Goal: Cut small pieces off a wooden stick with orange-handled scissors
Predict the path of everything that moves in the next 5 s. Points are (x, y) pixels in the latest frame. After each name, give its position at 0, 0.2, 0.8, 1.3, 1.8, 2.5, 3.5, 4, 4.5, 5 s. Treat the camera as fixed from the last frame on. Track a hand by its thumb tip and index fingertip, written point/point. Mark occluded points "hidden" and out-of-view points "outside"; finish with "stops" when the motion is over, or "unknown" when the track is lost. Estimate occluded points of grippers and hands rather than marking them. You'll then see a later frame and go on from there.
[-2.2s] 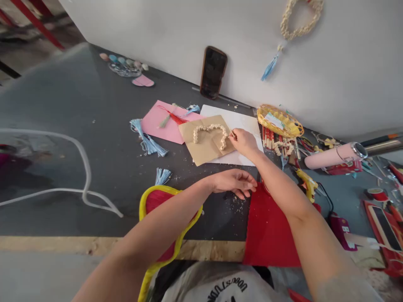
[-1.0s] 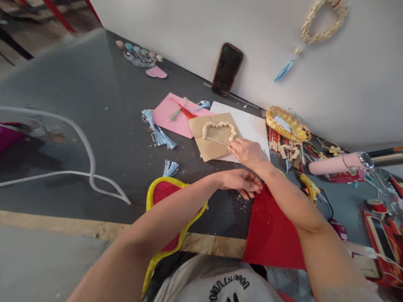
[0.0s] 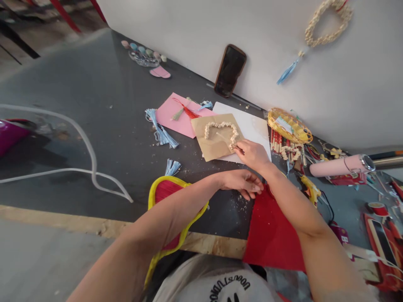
wooden stick: (227, 143) (226, 143) (227, 143) (227, 144) (244, 148) (258, 136) (250, 134) (251, 134) (251, 134) (268, 142)
right hand: (235, 149)/(236, 152) (236, 150)/(236, 153) (236, 150)/(236, 153) (234, 150)/(235, 153) (248, 161)/(250, 165) (244, 140)/(242, 141) (238, 145)/(235, 142) (238, 145)/(236, 143) (238, 146)/(236, 144) (246, 149)/(248, 147)

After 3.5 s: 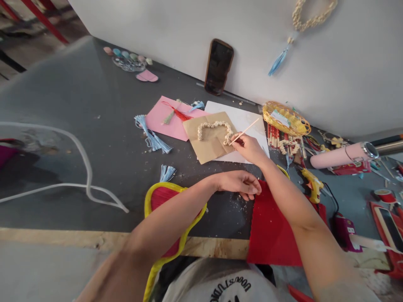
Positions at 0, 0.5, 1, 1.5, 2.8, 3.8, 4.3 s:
wooden stick: (244, 131) (246, 132) (246, 131) (263, 138) (252, 187) (258, 178) (256, 165)
orange-handled scissors: (281, 172) (281, 172) (281, 172) (281, 172) (281, 167) (282, 162) (275, 177)
left hand: (263, 195)/(260, 194) (262, 195)/(261, 195) (262, 196)/(260, 195) (262, 185)/(262, 187) (257, 165)/(259, 165) (268, 167)/(263, 168) (262, 166)/(256, 167)
right hand: (233, 143)/(230, 141) (233, 144)/(231, 142) (233, 145)/(231, 143) (241, 147)/(243, 146) (275, 172)/(269, 167) (280, 173)/(287, 162) (266, 193)/(281, 167)

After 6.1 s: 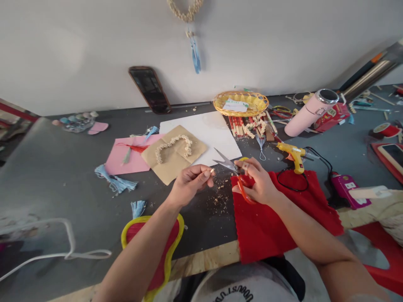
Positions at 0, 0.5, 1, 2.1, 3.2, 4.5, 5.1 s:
orange-handled scissors: (237, 171) (230, 177) (229, 178) (229, 181) (232, 177) stops
left hand: (210, 172)/(213, 176) (213, 173)/(216, 174) (216, 175)/(218, 178) (222, 180)/(219, 184) stops
right hand: (232, 190)/(233, 162) (226, 197)/(227, 169) (226, 198)/(225, 172) (226, 199)/(225, 173) (229, 193)/(229, 169) stops

